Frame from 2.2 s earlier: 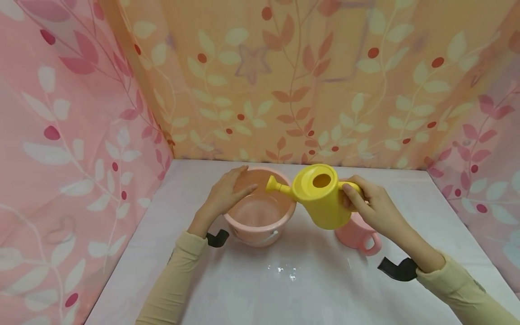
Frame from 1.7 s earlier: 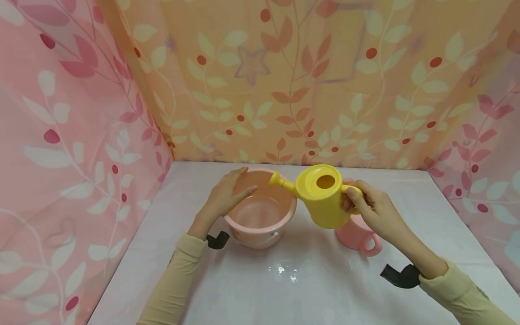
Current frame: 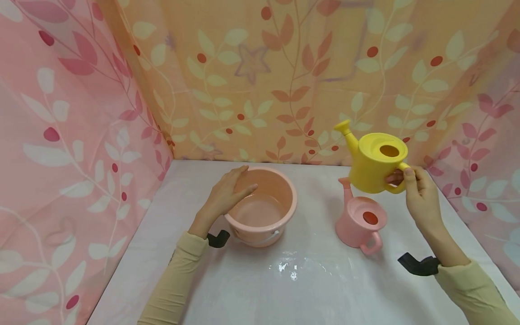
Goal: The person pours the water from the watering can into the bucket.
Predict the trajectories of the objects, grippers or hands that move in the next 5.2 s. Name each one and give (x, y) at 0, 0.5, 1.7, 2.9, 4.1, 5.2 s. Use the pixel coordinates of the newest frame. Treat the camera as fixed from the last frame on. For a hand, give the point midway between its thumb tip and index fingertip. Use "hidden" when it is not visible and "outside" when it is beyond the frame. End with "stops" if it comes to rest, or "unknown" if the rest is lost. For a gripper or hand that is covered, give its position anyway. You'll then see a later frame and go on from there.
yellow watering can: (377, 163) (386, 164) (394, 175) (401, 186) stops
right hand: (400, 172) (408, 173) (411, 183) (415, 194) (423, 208) (397, 225)

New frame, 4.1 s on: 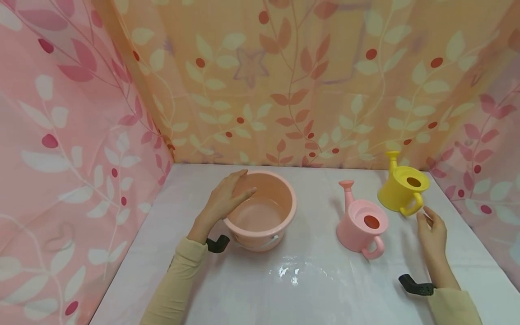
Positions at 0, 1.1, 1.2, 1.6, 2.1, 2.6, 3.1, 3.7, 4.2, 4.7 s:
right hand: (426, 211) (398, 229) (397, 230) (390, 234) (385, 239) (373, 242) (373, 242) (378, 242) (381, 243) (383, 239)

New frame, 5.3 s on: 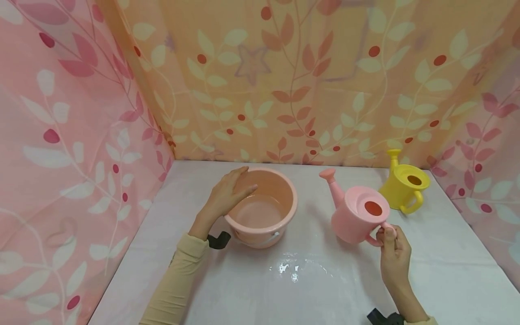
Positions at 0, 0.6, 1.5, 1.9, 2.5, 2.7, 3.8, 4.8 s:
pink watering can: (358, 215) (354, 212) (339, 216) (334, 217) (332, 218) (332, 216) (333, 211) (333, 209)
right hand: (382, 229) (380, 224) (365, 223) (361, 224) (359, 222) (360, 220) (360, 210) (358, 206)

